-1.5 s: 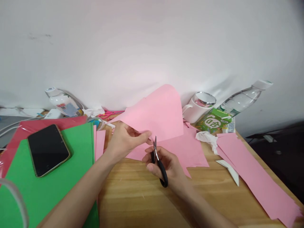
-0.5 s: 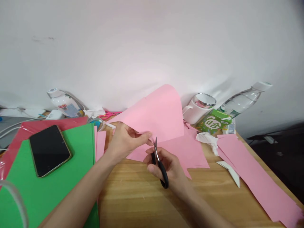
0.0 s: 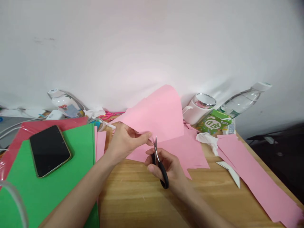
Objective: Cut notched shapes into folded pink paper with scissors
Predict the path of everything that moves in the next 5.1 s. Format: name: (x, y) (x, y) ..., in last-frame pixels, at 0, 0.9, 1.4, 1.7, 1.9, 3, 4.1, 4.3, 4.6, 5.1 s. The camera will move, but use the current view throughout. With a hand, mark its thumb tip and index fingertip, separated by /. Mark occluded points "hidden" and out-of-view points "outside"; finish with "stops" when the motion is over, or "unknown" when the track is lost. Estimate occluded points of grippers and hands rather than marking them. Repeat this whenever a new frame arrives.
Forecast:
left hand: (153, 135)/(152, 135) (154, 135)/(152, 133) (154, 139)/(156, 137) (154, 140)/(155, 140) (154, 140)/(155, 138) (154, 137)/(154, 138) (155, 137)/(154, 137) (157, 140)/(154, 139) stops
right hand: (147, 169)/(148, 156) (146, 168)/(148, 159) (147, 167)/(149, 156) (147, 166)/(148, 157) (146, 166)/(149, 158) (144, 170)/(153, 157) (145, 168)/(153, 159) (144, 169)/(154, 159) (146, 168)/(153, 156) (145, 167)/(155, 161)

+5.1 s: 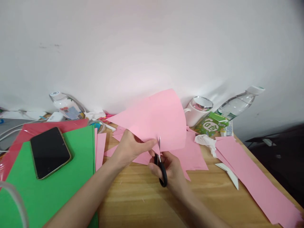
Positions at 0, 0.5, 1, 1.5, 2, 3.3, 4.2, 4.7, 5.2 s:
large pink paper sheet: (156, 118) (157, 118) (154, 116) (155, 116) (155, 116) (149, 114) (152, 117) stops
left hand: (158, 143)/(155, 141) (159, 143)/(155, 141) (156, 139)/(152, 137) (155, 140)/(150, 131) (156, 140)/(152, 133) (153, 134)/(148, 125) (156, 138)/(150, 130) stops
right hand: (145, 168)/(155, 162) (145, 166)/(153, 161) (146, 171)/(149, 156) (149, 165)/(150, 160) (148, 168)/(151, 160) (146, 169)/(148, 160) (148, 165)/(150, 155) (149, 164)/(149, 158) (147, 165)/(150, 162)

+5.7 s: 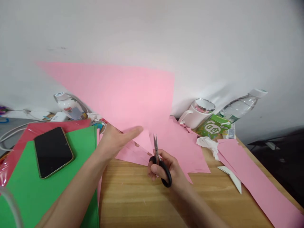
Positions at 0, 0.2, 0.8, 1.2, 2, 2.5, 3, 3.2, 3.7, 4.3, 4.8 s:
large pink paper sheet: (126, 97) (134, 104) (152, 114) (158, 119) (151, 114) (152, 115) (153, 115) (155, 119) (156, 119) (158, 121) (159, 121)
black-handled scissors: (158, 161) (160, 166) (165, 164) (169, 161) (168, 161) (169, 159) (169, 158) (170, 154) (170, 154) (171, 144) (171, 143)
left hand: (144, 127)/(141, 121) (148, 131)/(146, 130) (157, 137)/(153, 138) (159, 137)/(157, 128) (158, 136)/(151, 124) (159, 136)/(153, 128) (160, 137)/(155, 132) (161, 138)/(155, 128) (161, 139)/(155, 129) (163, 141)/(159, 138) (167, 142)/(157, 146)
right hand: (150, 168)/(151, 159) (150, 172)/(146, 156) (148, 174)/(153, 163) (149, 169)/(156, 156) (150, 168)/(156, 155) (152, 168)/(158, 159) (153, 164)/(158, 160) (152, 165)/(158, 153) (152, 165)/(160, 154) (152, 166)/(161, 153) (153, 165)/(162, 150)

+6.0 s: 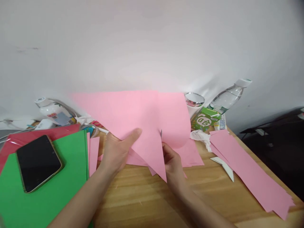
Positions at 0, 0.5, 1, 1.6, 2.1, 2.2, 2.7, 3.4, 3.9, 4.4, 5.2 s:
large pink paper sheet: (142, 120) (130, 114) (133, 117) (135, 118) (136, 118) (136, 118) (137, 118) (139, 119) (139, 119) (141, 121) (144, 123)
black-handled scissors: (161, 139) (163, 157) (164, 158) (165, 156) (164, 156) (164, 156) (164, 156) (166, 156) (166, 154) (165, 146) (168, 147)
left hand: (142, 130)/(137, 121) (142, 130)/(136, 127) (142, 134)/(136, 136) (143, 131)/(138, 120) (142, 131)/(137, 118) (143, 132)/(139, 120) (144, 131)/(143, 128) (144, 132)/(143, 129) (144, 133)/(139, 120) unknown
right hand: (145, 161)/(151, 149) (146, 161)/(148, 145) (147, 160)/(148, 145) (147, 160)/(149, 147) (148, 161)/(149, 149) (147, 160)/(150, 150) (148, 159)/(150, 143) (149, 157)/(152, 147) (149, 156)/(151, 146) (150, 154)/(151, 145) (151, 153)/(153, 140)

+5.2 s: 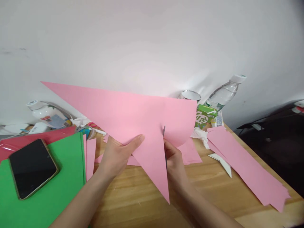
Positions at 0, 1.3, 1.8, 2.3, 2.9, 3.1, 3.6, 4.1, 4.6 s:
large pink paper sheet: (140, 124) (144, 126) (144, 126) (142, 127) (144, 127) (144, 127) (147, 128) stops
black-handled scissors: (165, 147) (167, 149) (167, 148) (167, 136) (167, 135) (167, 136) (171, 144) stops
left hand: (145, 135)/(142, 124) (146, 138)/(143, 124) (146, 138)/(142, 122) (144, 135)/(142, 129) (143, 135)/(142, 125) (144, 135)/(143, 128) (145, 137)/(141, 138) (143, 136)/(144, 139) (143, 136)/(143, 140)
right hand: (148, 153)/(150, 140) (151, 153)/(152, 140) (152, 152)/(153, 142) (151, 152)/(152, 140) (149, 152)/(153, 141) (151, 152)/(153, 141) (157, 154)/(159, 145) (156, 153)/(157, 146) (157, 154)/(157, 148)

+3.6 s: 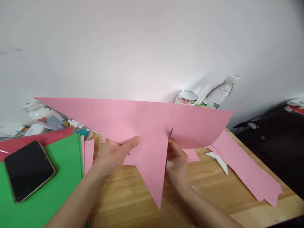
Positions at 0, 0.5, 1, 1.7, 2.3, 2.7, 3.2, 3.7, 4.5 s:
black-handled scissors: (169, 143) (167, 142) (167, 144) (166, 146) (168, 145) (167, 146) (167, 146) (168, 145) (169, 136)
left hand: (143, 138)/(139, 138) (141, 136)/(142, 139) (141, 136)/(141, 140) (141, 137)/(141, 133) (142, 138)/(142, 127) (142, 138)/(140, 127) (141, 137)/(138, 122) (143, 138)/(141, 127) (138, 137)/(137, 136)

